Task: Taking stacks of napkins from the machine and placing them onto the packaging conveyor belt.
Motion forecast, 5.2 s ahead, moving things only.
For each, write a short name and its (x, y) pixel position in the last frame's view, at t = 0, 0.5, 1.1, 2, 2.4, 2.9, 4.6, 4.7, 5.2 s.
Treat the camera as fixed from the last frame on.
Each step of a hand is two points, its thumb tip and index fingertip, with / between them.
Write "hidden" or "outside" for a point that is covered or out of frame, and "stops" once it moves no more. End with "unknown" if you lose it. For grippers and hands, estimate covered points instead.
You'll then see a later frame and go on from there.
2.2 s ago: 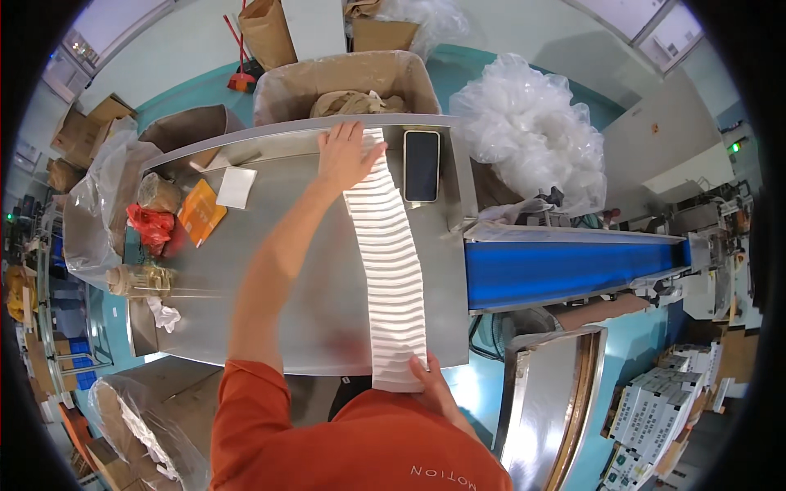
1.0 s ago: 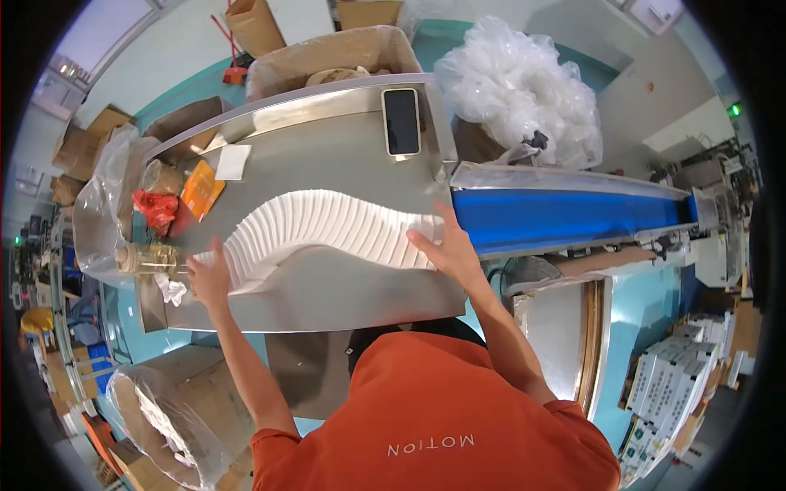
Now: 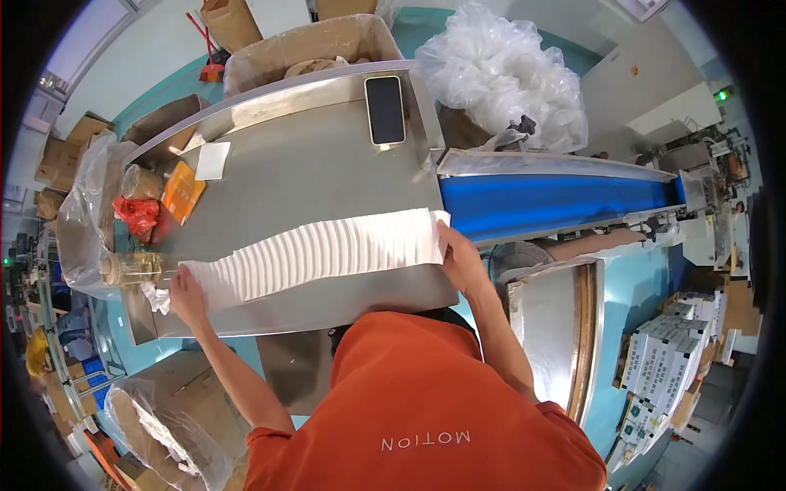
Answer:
long row of white folded napkins: (313, 250) (322, 246) (328, 245) (330, 240) (331, 238) (340, 239) (347, 244) stops
small white napkin stack: (436, 236) (627, 161) (627, 161) (627, 161) (627, 161) (627, 161) hidden hidden hidden
small white napkin stack: hidden (443, 225) (604, 150) (604, 150) (604, 150) (604, 150) hidden hidden hidden
small white napkin stack: hidden hidden (439, 247) (558, 185) (558, 185) (558, 185) hidden hidden hidden
small white napkin stack: hidden hidden hidden (446, 211) (649, 156) stops
small white napkin stack: hidden hidden hidden hidden (435, 222) (628, 179) stops
small white napkin stack: hidden hidden hidden hidden hidden (448, 218) (580, 181) stops
small white napkin stack: hidden hidden hidden hidden hidden hidden (464, 193) (464, 212) (650, 161)
left hand: (181, 265)/(178, 269) (197, 256)/(183, 256) (210, 253)/(189, 252) unknown
right hand: (436, 231)/(428, 231) (434, 233)/(428, 230) (438, 246)/(431, 246) (435, 236)/(427, 238) (429, 226)/(425, 229) (445, 216)/(439, 219) (439, 230)/(431, 234) (454, 235)/(447, 234) (460, 204)/(460, 216)

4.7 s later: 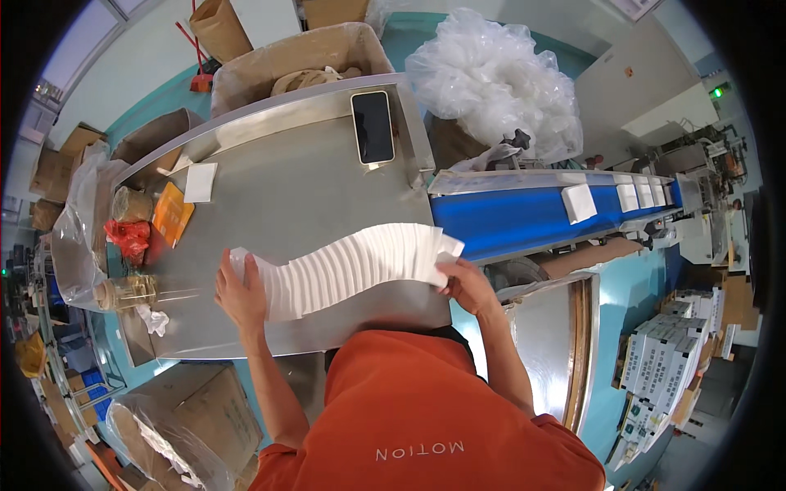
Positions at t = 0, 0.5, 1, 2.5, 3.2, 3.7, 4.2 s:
small white napkin stack: (446, 258) (649, 199) (649, 199) (649, 199) (649, 199) (649, 199) hidden
small white napkin stack: hidden hidden hidden (433, 251) (510, 216) stops
small white napkin stack: hidden hidden hidden hidden (441, 255) (485, 212) (485, 212)
small white napkin stack: hidden hidden hidden hidden hidden (431, 248) (641, 196)
left hand: (248, 260)/(225, 250) (249, 260)/(226, 249) (252, 263)/(229, 253) (274, 268)/(234, 255) (284, 265)/(243, 254) (216, 264)/(224, 253) (214, 282)/(232, 256)
right hand: (445, 256)/(438, 254) (450, 225)/(451, 236) (436, 249)/(429, 248) (432, 252)/(426, 255) (438, 257)/(429, 260) (433, 242)/(426, 246) (422, 250)/(417, 255)

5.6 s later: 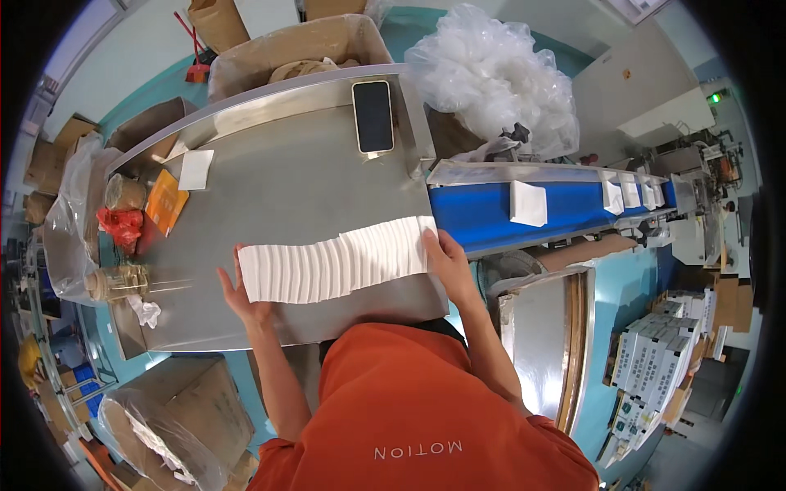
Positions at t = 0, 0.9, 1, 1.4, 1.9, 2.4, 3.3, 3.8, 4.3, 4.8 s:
long row of white folded napkins: (339, 263) (337, 265) (339, 265) (342, 263) (346, 257) (351, 257) (353, 257) (360, 256) (363, 254) (366, 253)
small white napkin stack: (427, 242) (522, 205) (522, 205) (522, 205) (522, 205) (522, 205) (522, 205) hidden hidden hidden
small white napkin stack: hidden hidden (427, 249) (433, 255) (450, 229) (620, 199) (620, 199) (620, 199) (620, 199) hidden
small white napkin stack: hidden hidden hidden hidden hidden (451, 223) (598, 200) stops
small white napkin stack: hidden hidden hidden hidden hidden hidden (449, 218) (601, 202) stops
small white napkin stack: hidden hidden hidden hidden hidden hidden hidden (444, 223) (490, 206) (490, 206)
small white napkin stack: hidden hidden hidden hidden hidden hidden hidden hidden (444, 212) (500, 206)
left hand: (219, 268)/(238, 244) (228, 262)/(248, 242) (229, 262)/(248, 242) (234, 259)/(253, 240) (240, 253)/(259, 236) (249, 249)/(266, 232) (286, 247)/(287, 242) (342, 262)/(291, 236) (365, 270)/(314, 233) (377, 272)/(326, 231)
right hand: (429, 237)/(424, 235) (418, 244)/(416, 245) (424, 248)/(415, 251) (432, 257)/(423, 261) (445, 244)/(436, 244) (443, 238)/(433, 241) (437, 240)/(430, 240) (437, 240)/(428, 244) (431, 239)/(425, 240) (419, 242)/(415, 242)

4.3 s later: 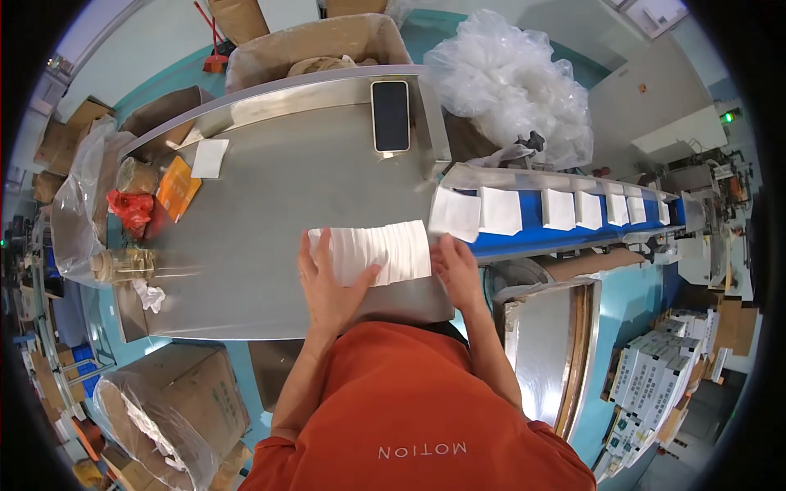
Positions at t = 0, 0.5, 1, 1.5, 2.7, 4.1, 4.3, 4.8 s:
long row of white folded napkins: (371, 253) (374, 252) (378, 251) (383, 249) (392, 249) (402, 253) (402, 254) (410, 244)
small white napkin stack: (454, 215) (510, 211) (510, 211) (510, 211) hidden hidden hidden hidden
small white napkin stack: hidden hidden (454, 216) (525, 210) hidden hidden hidden hidden
small white napkin stack: hidden hidden hidden (456, 213) (604, 203) hidden hidden hidden
left hand: (373, 269)/(324, 229) (384, 271)/(335, 228) (393, 270)/(351, 227) (397, 269)/(359, 227) (393, 264)/(354, 227) (402, 266)/(380, 235) (403, 268)/(386, 237) (407, 283)/(392, 243)
right hand: (440, 241)/(434, 242) (427, 244)/(424, 244) (440, 243)/(431, 246) (440, 244)/(432, 246) (416, 245)/(414, 245) (416, 250)/(417, 250) (411, 251)/(410, 249) (408, 256)/(405, 257)

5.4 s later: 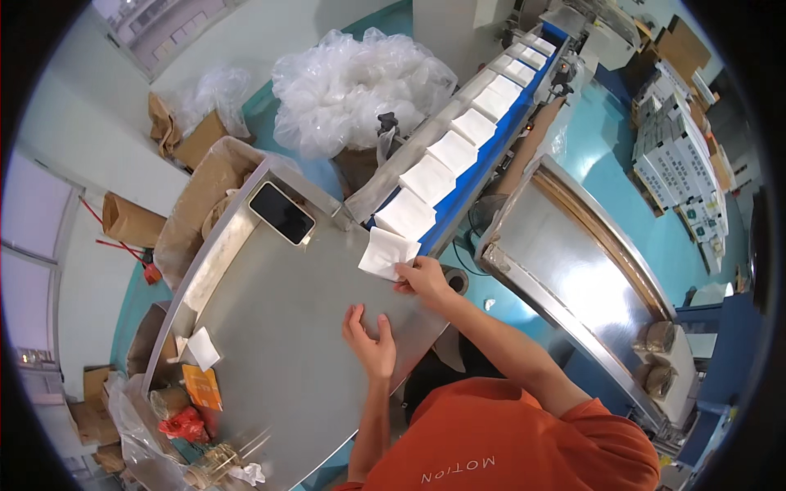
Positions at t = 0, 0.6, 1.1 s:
left hand: (382, 318)/(360, 305) (445, 296)/(431, 281) (635, 375)/(647, 366)
right hand: (394, 264)/(395, 270) (466, 356)/(457, 358) (653, 391)/(671, 401)

